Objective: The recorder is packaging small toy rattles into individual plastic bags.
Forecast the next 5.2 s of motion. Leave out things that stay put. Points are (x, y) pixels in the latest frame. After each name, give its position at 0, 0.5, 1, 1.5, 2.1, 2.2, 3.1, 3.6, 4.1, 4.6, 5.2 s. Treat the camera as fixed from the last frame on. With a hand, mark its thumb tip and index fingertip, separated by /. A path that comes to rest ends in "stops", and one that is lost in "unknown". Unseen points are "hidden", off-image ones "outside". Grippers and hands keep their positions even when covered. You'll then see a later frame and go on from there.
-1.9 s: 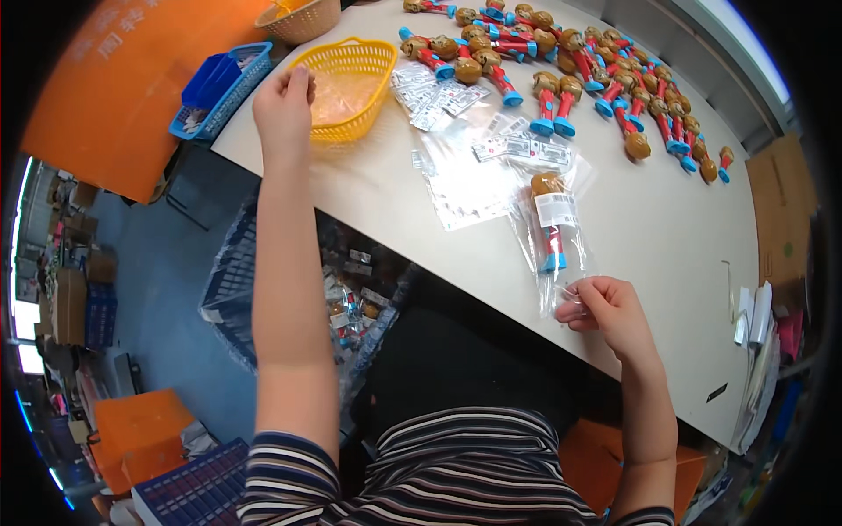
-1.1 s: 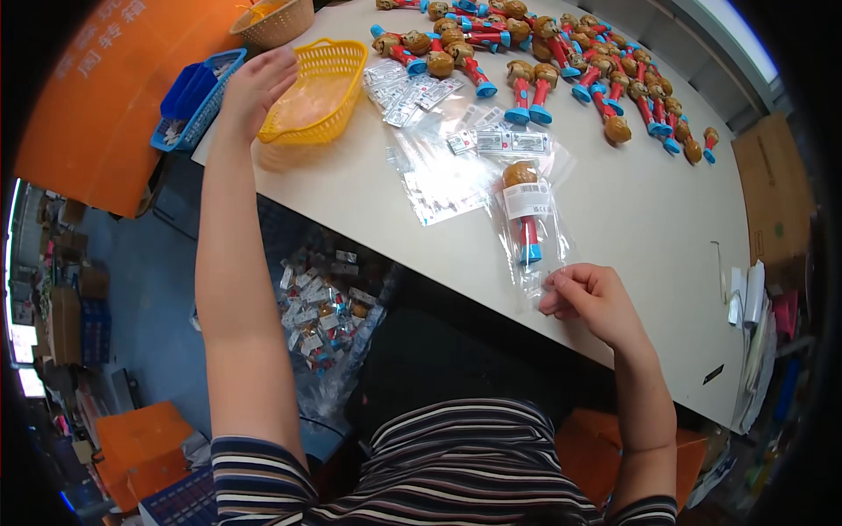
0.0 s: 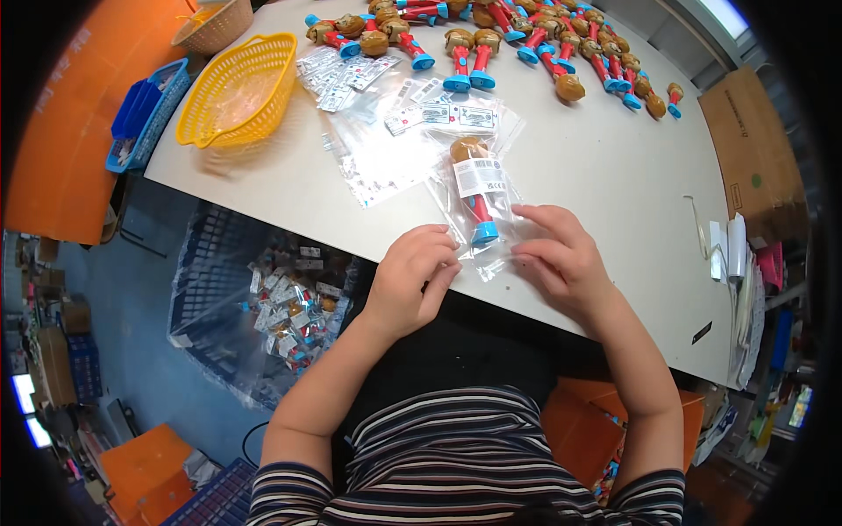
toy rattle in clear bag: (476, 188) (486, 191) (481, 176) (363, 252) hidden hidden hidden hidden hidden hidden hidden
clear plastic bag with label: hidden hidden hidden (481, 188) (463, 185) (442, 202) (427, 186) (405, 173) (403, 173) (414, 167) (424, 166)
left hand: (453, 266)/(452, 263) (463, 241)/(449, 250) (487, 214)/(436, 170) (343, 291)/(316, 248) (384, 274)/(377, 257) (473, 270)/(465, 237) (457, 230)/(447, 212) (443, 231)/(433, 216) (446, 222)/(440, 213) (450, 232)/(435, 210) (456, 222)/(446, 193)
right hand: (523, 262)/(522, 252) (524, 249)/(530, 255) (519, 239)/(527, 210) (536, 245)/(542, 211) (527, 233)/(538, 229) (519, 232)/(528, 232) (483, 229)/(512, 228) (481, 74)/(502, 62) (465, 193)/(485, 198) (459, 216)/(482, 210) (457, 202)/(486, 207)

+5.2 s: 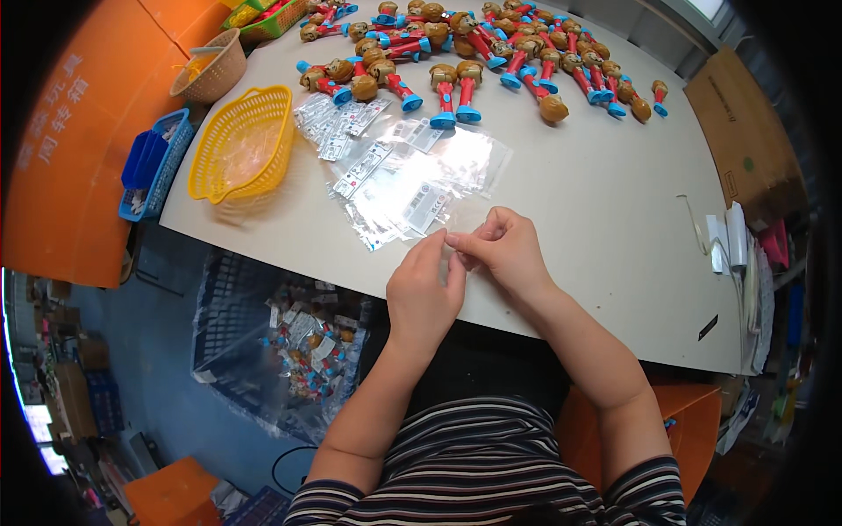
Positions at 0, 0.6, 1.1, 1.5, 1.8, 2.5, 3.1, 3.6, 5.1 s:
red toy rattle with brown head: (467, 89) (467, 89) (470, 90) (519, 222) (505, 245) (505, 247) (500, 253) (479, 243) (466, 225)
clear plastic bag with label: (421, 206) (416, 197) (412, 212) (407, 211) (406, 196) (455, 170) (451, 217) (463, 230) (467, 219)
left hand: (454, 257)/(443, 231) (429, 237)/(427, 225) (451, 254)/(452, 244) (456, 239)/(452, 233) (454, 230)/(453, 223) (484, 233)/(485, 224) (494, 267)/(497, 254) (508, 287)/(512, 272) (510, 308)/(512, 297)
right hand: (454, 238)/(481, 240) (453, 236)/(474, 235) (470, 120)/(470, 104) (558, 220)/(556, 212) (532, 271)/(543, 259) (520, 274)/(531, 265) (516, 292)/(526, 259) (519, 289)/(533, 266) (520, 284)/(519, 274)

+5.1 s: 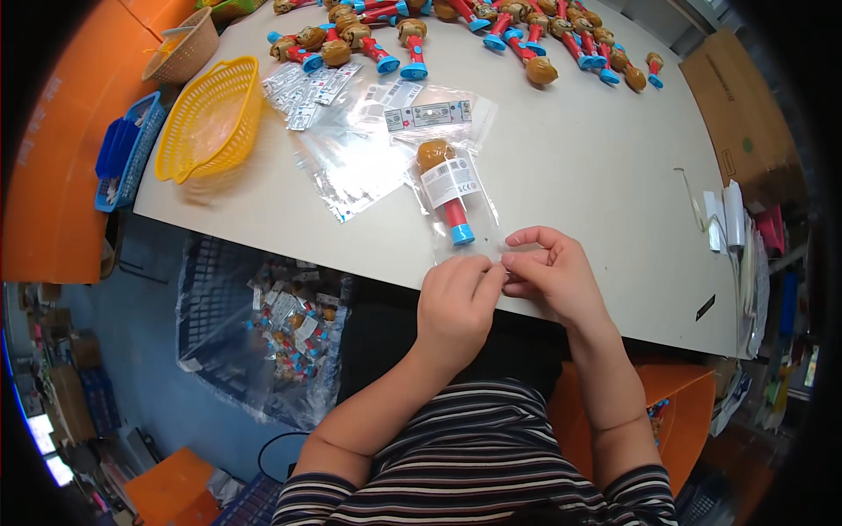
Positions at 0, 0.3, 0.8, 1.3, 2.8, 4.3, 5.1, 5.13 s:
left hand: (498, 282)/(500, 269) (497, 282)/(499, 267) (498, 279)/(496, 265) (499, 280)/(501, 265) (396, 283)/(394, 287) (369, 248)/(383, 224) (419, 269)/(413, 267) (419, 268)/(413, 266)
right hand: (508, 255)/(507, 245) (505, 253)/(508, 245) (512, 247)/(518, 243) (509, 249)/(513, 248) (500, 254)/(510, 255) (522, 258)/(525, 245) (500, 262)/(502, 260) (500, 261)/(501, 261)

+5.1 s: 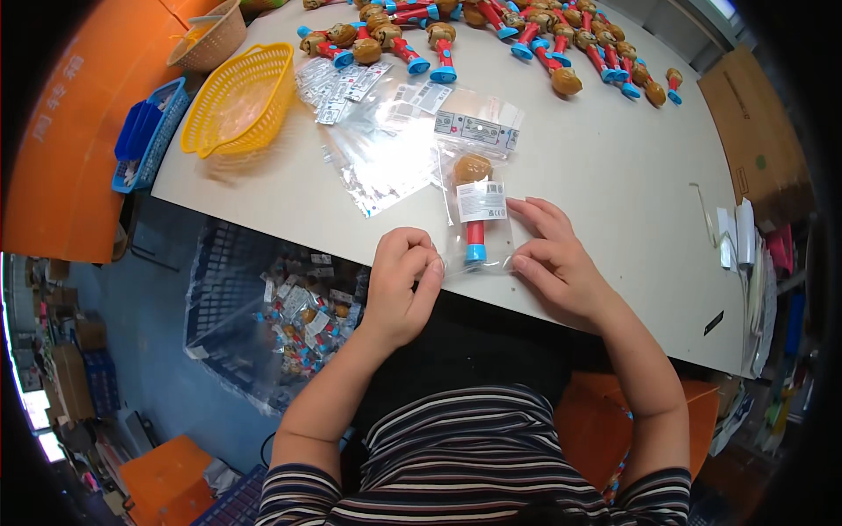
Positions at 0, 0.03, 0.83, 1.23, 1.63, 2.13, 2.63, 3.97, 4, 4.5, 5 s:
red toy rattle with brown head: (475, 206) (475, 207) (483, 203) (490, 206) (313, 284) (279, 318) hidden hidden hidden hidden hidden
clear plastic bag with label: (478, 197) (478, 197) (484, 193) (490, 195) (304, 277) (278, 314) hidden hidden hidden hidden hidden
clear plastic bag with label: hidden hidden hidden hidden hidden hidden (405, 116) (444, 144) (444, 146) (447, 152) (451, 141)
left hand: (440, 269)/(434, 266) (440, 267)/(434, 265) (507, 235)/(441, 178) (490, 244)/(440, 196) (342, 310)/(291, 298) (292, 323)/(272, 325) (460, 154)/(435, 115) (498, 204)/(468, 164) (497, 203)/(470, 166) (492, 195)/(486, 185) (457, 196)/(462, 184)
right hand: (520, 266)/(521, 264) (519, 265)/(520, 265) (515, 252)/(525, 215) (514, 250)/(513, 215) (525, 242)/(518, 221) (524, 231)/(520, 229) (515, 229)/(515, 230) (510, 176)/(511, 194) (507, 176)/(509, 195) (508, 175)/(514, 203) (506, 189)/(501, 201)

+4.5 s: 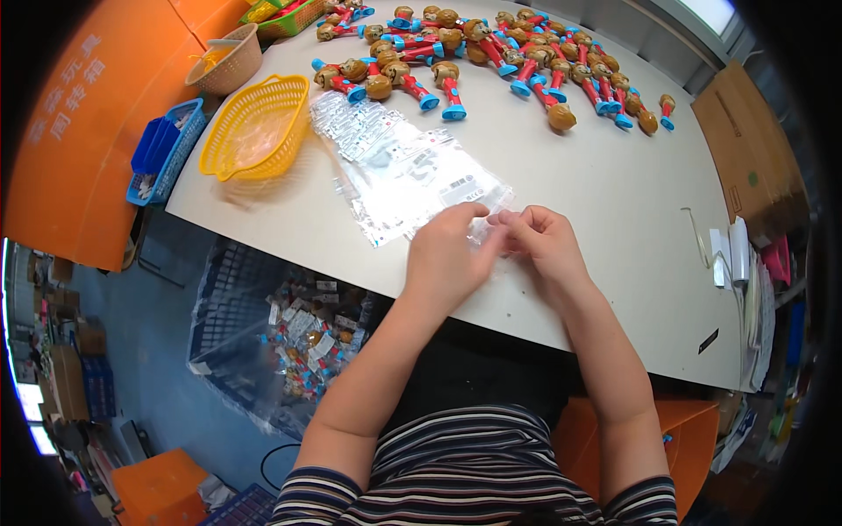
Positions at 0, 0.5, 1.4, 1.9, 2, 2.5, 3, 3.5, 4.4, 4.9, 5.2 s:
red toy rattle with brown head: (551, 104) (551, 104) (533, 121) (527, 229) (543, 226) (541, 223) (547, 240) (546, 257) (529, 259) (522, 244) (507, 233)
clear plastic bag with label: (450, 187) (454, 176) (437, 181) (438, 184) (440, 180) (437, 196) (482, 155) (491, 187) (500, 202) (502, 208) (497, 214)
left hand: (491, 227)/(485, 217) (459, 227)/(464, 216) (471, 240)/(473, 229) (474, 234)/(474, 229) (482, 221)/(480, 220) (500, 217)/(498, 214) (506, 216)/(506, 210) (501, 228)/(501, 221) (539, 256)/(542, 249) (529, 284)/(535, 272) (527, 292)/(535, 278)
right hand: (506, 208)/(512, 233) (504, 221)/(500, 233) (573, 124)/(545, 106) (566, 226)/(549, 218) (568, 239)/(555, 233) (566, 235)/(549, 232) (570, 255)/(557, 248) (570, 277)/(559, 260) (531, 281)/(545, 250) (539, 303)/(544, 275) (543, 283)/(560, 267)

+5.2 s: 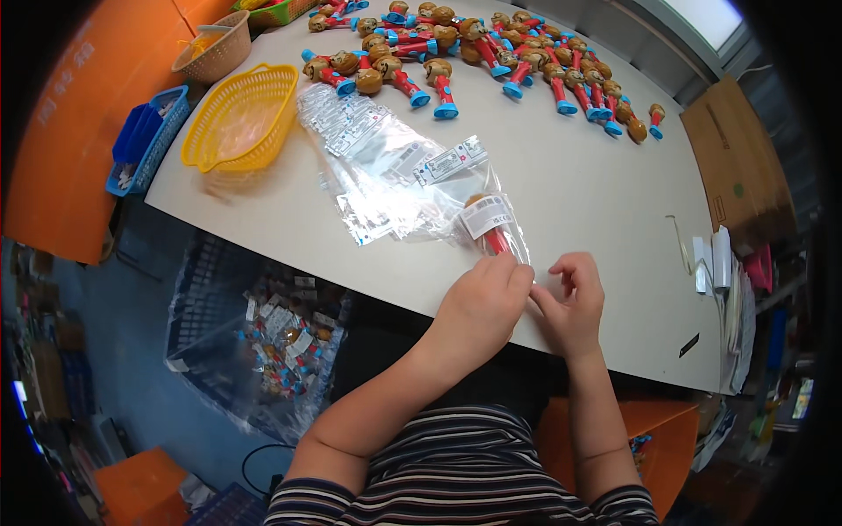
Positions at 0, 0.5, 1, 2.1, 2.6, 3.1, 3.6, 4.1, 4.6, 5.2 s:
red toy rattle with brown head: (493, 235) (476, 231) (470, 225) (465, 228) (469, 221) (471, 219) (470, 218) (472, 231) stops
clear plastic bag with label: (484, 216) (470, 218) (464, 217) (463, 220) (467, 211) (471, 212) (470, 210) (470, 222) stops
left hand: (513, 295)/(522, 282) (513, 293)/(522, 278) (502, 294)/(507, 284) (505, 307)/(507, 299) (310, 260)/(317, 262) (241, 103)/(235, 93) (462, 305)/(473, 290) (450, 285)/(440, 287) (456, 265)/(431, 232) (448, 260)/(428, 229)
right hand: (528, 285)/(546, 270) (509, 284)/(514, 258) (499, 281)/(509, 255) (516, 283)/(512, 290) (516, 276)/(511, 284) (515, 285)/(511, 283) (516, 292)/(511, 280) (517, 281)/(521, 288) (507, 269)/(504, 276) (508, 277)/(509, 277)

